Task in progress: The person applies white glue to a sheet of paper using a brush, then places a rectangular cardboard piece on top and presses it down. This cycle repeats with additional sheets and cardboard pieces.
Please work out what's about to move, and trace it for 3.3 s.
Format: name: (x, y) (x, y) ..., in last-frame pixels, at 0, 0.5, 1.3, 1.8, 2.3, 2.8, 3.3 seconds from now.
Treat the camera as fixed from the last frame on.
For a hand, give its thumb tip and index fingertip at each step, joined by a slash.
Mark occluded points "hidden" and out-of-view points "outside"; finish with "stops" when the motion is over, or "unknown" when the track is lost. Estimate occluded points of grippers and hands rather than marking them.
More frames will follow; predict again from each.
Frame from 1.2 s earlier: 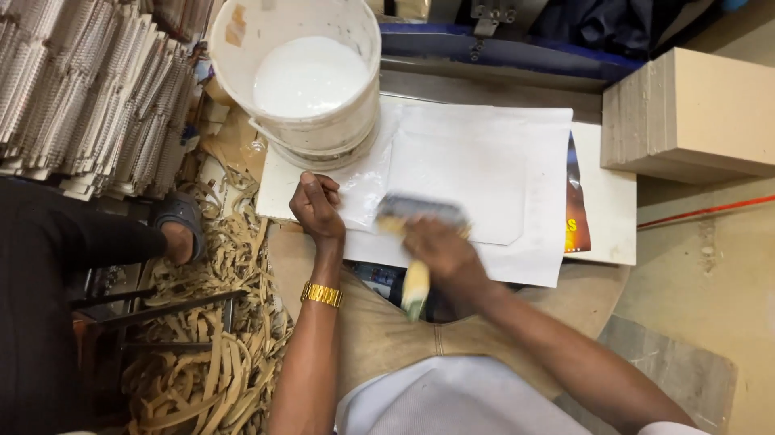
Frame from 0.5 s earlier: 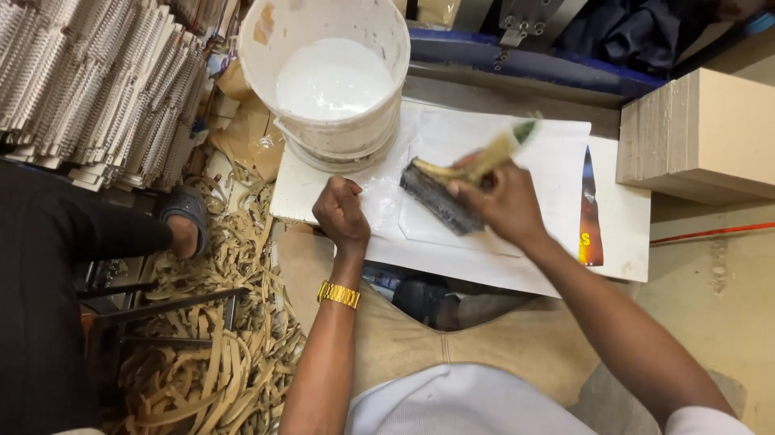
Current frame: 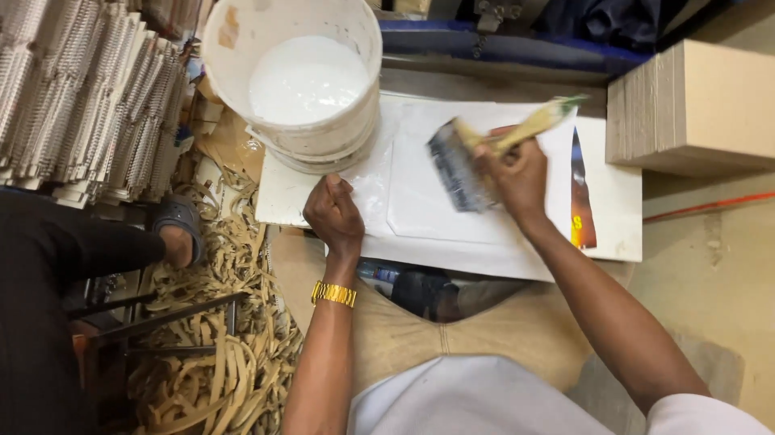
wide glue brush with wooden handle: (482, 153) (524, 190) (451, 266) (452, 217) (481, 77) (490, 75) (490, 75)
rectangular cardboard piece: (736, 99) (736, 99) (736, 99) (736, 99) (736, 99) (741, 96) (748, 120)
left hand: (327, 173)/(350, 193) (332, 173)/(354, 192) (329, 174)/(351, 192) (328, 175)/(353, 192) (406, 203)/(383, 187) (402, 198)/(385, 192) (399, 197)/(385, 192)
right hand: (480, 147)/(500, 133) (524, 192)/(543, 187) (438, 281)/(428, 269) (473, 232)/(451, 203) (481, 74)/(491, 57) (670, 102)/(709, 116) (762, 140)/(760, 147)

